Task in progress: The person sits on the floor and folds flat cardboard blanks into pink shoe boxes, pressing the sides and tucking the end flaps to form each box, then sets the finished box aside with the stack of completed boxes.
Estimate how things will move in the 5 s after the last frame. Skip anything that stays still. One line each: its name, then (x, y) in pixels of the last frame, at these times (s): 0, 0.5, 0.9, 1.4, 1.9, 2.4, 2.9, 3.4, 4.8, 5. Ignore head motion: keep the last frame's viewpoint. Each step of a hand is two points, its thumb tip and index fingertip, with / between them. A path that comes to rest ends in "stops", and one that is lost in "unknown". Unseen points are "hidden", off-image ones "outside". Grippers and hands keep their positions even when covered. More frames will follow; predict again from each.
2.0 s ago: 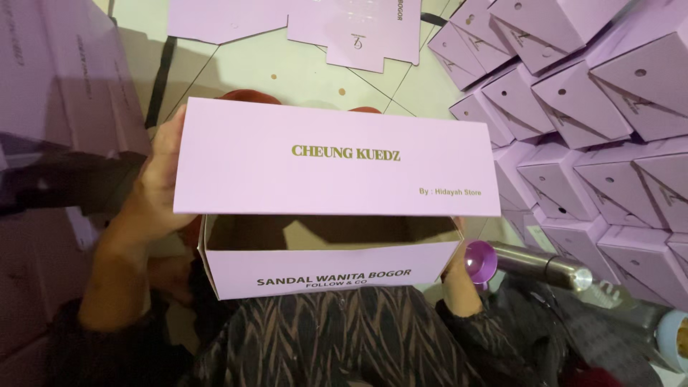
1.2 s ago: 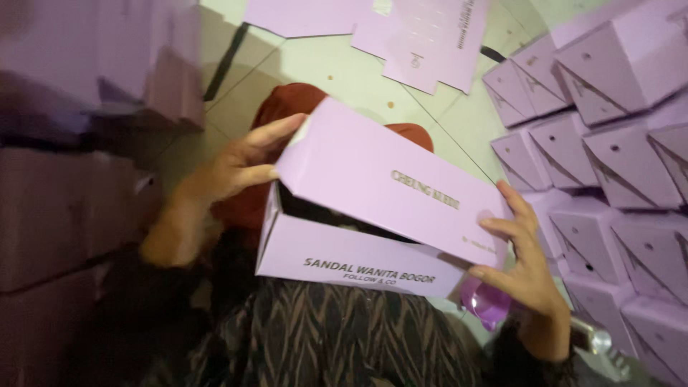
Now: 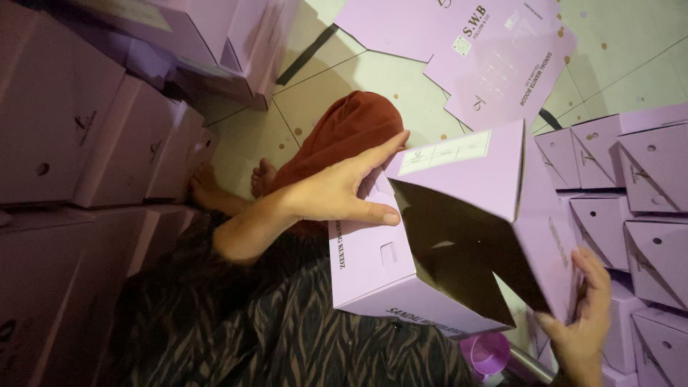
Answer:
pink assembled shoe box: (451, 231) (462, 217) (464, 243) (503, 253) (489, 253) (486, 239) (489, 239) (511, 224) (495, 262) (486, 259)
left hand: (394, 222)/(403, 132) (391, 220)/(401, 118) (400, 206)/(413, 171) (431, 237)/(471, 154) (413, 294)/(479, 232) (412, 276)/(464, 193) (417, 259)/(466, 176) (435, 250)/(476, 162) (385, 264)/(444, 191) (388, 263)/(457, 187)
right hand: (536, 312)/(578, 253) (575, 274)/(592, 220) (552, 309)/(566, 247) (552, 320)/(570, 261) (513, 329)/(547, 266) (518, 323)/(557, 256) (500, 333)/(560, 255) (489, 301)/(555, 251) (449, 294)/(491, 244) (451, 297)/(492, 248)

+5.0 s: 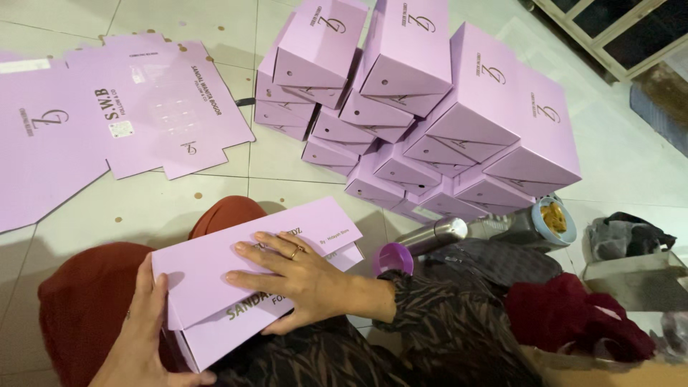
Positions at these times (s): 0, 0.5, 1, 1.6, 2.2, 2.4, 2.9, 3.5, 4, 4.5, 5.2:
pink assembled shoe box: (256, 277) (262, 271) (263, 305) (291, 173) (291, 182) (289, 181) (298, 181) (298, 184) (287, 175) stops
flat pink and brown cardboard blank: (91, 120) (91, 120) (91, 120) (91, 120) (91, 120) (91, 120) (91, 120) (91, 120) (91, 120) (47, 115) (21, 109)
left hand: (210, 377)/(158, 273) (224, 354)/(188, 294) (218, 368)/(187, 312) (191, 324)/(155, 282) (192, 323)/(170, 287) (192, 324)/(171, 289) (194, 327)/(175, 292) (194, 328)/(176, 293) (184, 320)/(167, 285) (175, 311)/(157, 281) (173, 316)/(159, 288)
right hand: (272, 333)/(232, 280) (269, 317)/(251, 294) (347, 307)/(285, 237) (324, 217)/(329, 158) (296, 199)/(301, 158) (274, 155)/(283, 110) (260, 194)/(258, 156) (268, 203)/(269, 159) (204, 185)/(198, 142) (171, 183)/(164, 143) (156, 137)/(158, 138)

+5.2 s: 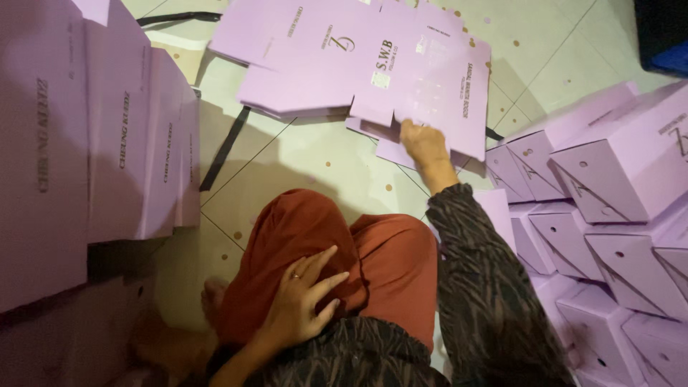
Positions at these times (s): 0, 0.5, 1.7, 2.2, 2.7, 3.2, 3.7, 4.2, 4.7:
flat pink and brown cardboard blank: (360, 62) (468, 55) (314, 288) (352, 263) (358, 242) (356, 242) (358, 240) (357, 237) (363, 237)
left hand: (335, 304)/(343, 275) (334, 307)/(339, 271) outside (175, 317)/(151, 313) (245, 367)/(274, 321) (242, 372)/(263, 324) (250, 367)/(267, 322) (255, 367)/(275, 325) (254, 369)/(277, 326)
right hand: (410, 129)/(410, 129) outside (452, 315)/(478, 284) (417, 338)/(402, 300) (466, 344)/(464, 319) outside outside outside/(507, 360) outside

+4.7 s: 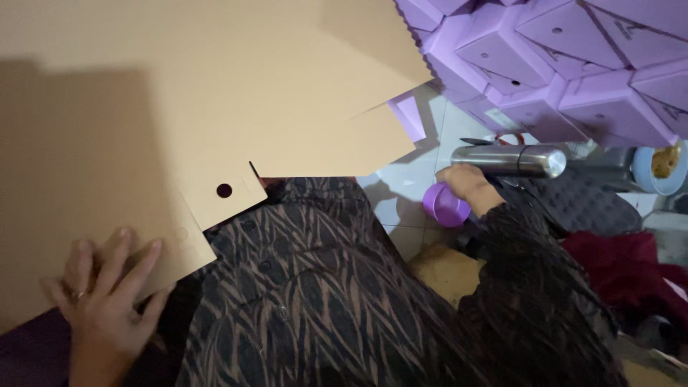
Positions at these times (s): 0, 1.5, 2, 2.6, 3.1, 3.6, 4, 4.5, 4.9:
flat pink and brown cardboard blank: (199, 102) (142, 90) (136, 77) (108, 105) (115, 92) (131, 81) (138, 75) (152, 104) (158, 124)
left hand: (169, 294)/(154, 247) (125, 222)/(121, 224) (133, 202)/(100, 178) (129, 264)/(133, 246) (109, 256)/(77, 239) (74, 182)/(39, 187) (78, 170)/(2, 168) outside (135, 331)/(106, 291)
right hand: (444, 183)/(438, 181) (307, 122)/(285, 111) (281, 111)/(266, 66) (233, 159)/(208, 134) (223, 122)/(232, 117) (232, 113)/(243, 114) (230, 112)/(241, 110) (293, 118)/(297, 118) (291, 154)/(262, 132)

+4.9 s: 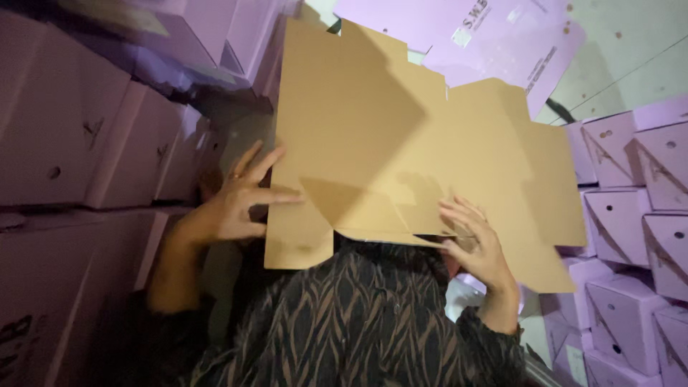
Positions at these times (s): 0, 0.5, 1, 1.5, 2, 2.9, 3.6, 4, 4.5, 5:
flat pink and brown cardboard blank: (419, 161) (413, 159) (420, 154) (420, 145) (424, 148) (416, 158) (389, 150) (421, 153) (438, 159) (425, 155)
left hand: (275, 233)/(300, 199) (304, 205)/(300, 184) (295, 201)/(288, 201) (308, 185)/(296, 185) (312, 195)/(308, 177) (280, 168)/(286, 119) (249, 155)/(246, 97) (262, 150)/(254, 81) (287, 182)/(297, 101) (281, 157)/(273, 73)
right hand: (445, 240)/(447, 214) (433, 249)/(426, 235) (415, 247)/(410, 228) (399, 252)/(387, 239) (396, 256)/(388, 239) (564, 247)/(598, 248) (543, 231)/(553, 234) (608, 258)/(640, 259) (584, 264)/(634, 251) (602, 253)/(624, 243)

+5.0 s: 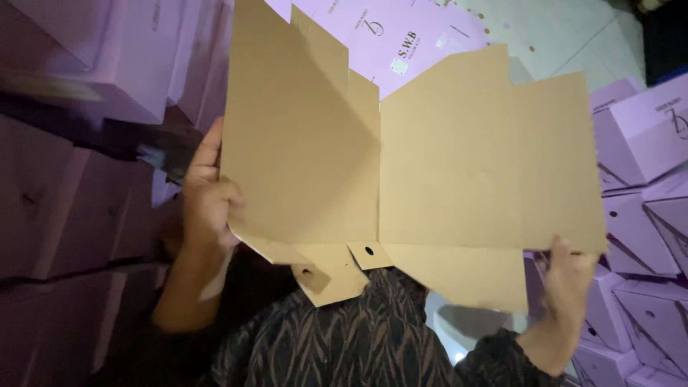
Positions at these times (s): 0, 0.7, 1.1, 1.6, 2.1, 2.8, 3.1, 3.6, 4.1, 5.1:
flat pink and brown cardboard blank: (382, 172) (354, 120) (456, 107) (492, 158) (490, 173) (343, 205) (346, 203) stops
left hand: (245, 191)/(229, 116) (252, 83)/(203, 35) (220, 51)/(205, 6) (314, 86)/(301, 44) unknown
right hand: (555, 238)/(571, 225) (381, 287)/(408, 208) (522, 208)/(535, 203) (645, 179)/(647, 166) (602, 177)/(592, 156) (441, 304)/(449, 286) (420, 303)/(428, 283) (413, 300)/(420, 290) (394, 298)/(408, 285) (399, 316)/(385, 271)

